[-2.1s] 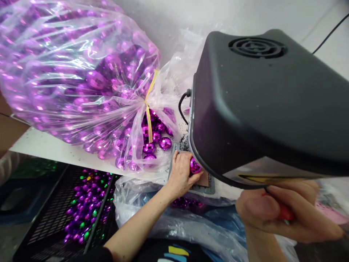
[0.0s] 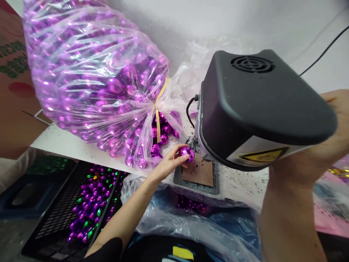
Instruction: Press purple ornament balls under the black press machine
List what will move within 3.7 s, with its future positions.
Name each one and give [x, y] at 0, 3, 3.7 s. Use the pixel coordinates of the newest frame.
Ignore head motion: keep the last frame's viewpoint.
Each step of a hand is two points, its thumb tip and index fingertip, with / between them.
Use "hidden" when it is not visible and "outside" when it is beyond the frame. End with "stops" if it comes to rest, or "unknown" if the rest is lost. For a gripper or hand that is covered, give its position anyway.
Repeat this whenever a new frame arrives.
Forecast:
left hand: [188, 154]/[188, 146] [176, 153]/[180, 148] [190, 156]/[188, 150]
right hand: [295, 97]/[282, 108] [306, 122]/[285, 133] [317, 114]/[289, 122]

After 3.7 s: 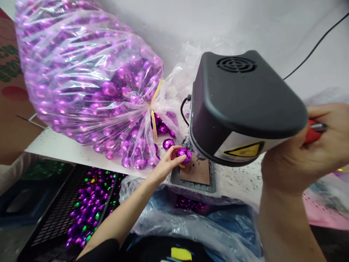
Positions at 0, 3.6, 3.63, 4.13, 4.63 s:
red press lever handle: [313, 132] [318, 145] [318, 142] hidden hidden
purple ornament ball: hidden [171, 146] [171, 146] [161, 175] [158, 231]
open clear plastic bag: [192, 215] [192, 215] [192, 215] [192, 215] [196, 230]
right hand: [297, 110]/[276, 119] [294, 123]/[275, 131] [294, 118]/[275, 127] [257, 167]/[253, 164] [207, 244]/[205, 220]

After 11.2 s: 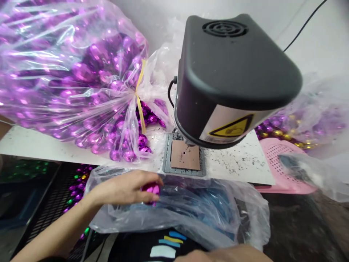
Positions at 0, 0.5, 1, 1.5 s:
purple ornament ball: [151, 193] [176, 152] [178, 148] [184, 153]
left hand: [156, 196]/[160, 190] [175, 149]/[179, 145] [180, 150]/[179, 140] [188, 157]/[187, 146]

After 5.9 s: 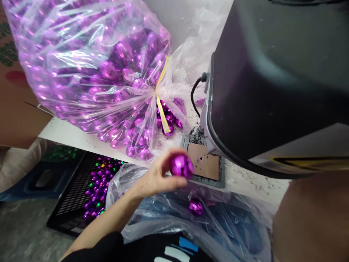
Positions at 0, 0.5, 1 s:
purple ornament ball: [182, 166] [177, 210] [190, 173]
left hand: [183, 178]/[186, 152] [174, 218]/[181, 210] [186, 172]/[196, 164]

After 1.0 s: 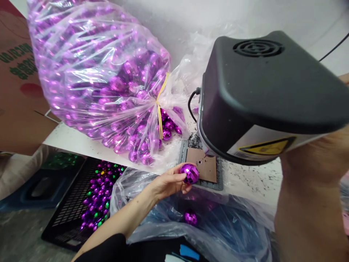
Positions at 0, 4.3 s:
left hand: [186, 173]/[195, 166] [188, 152]/[191, 151]

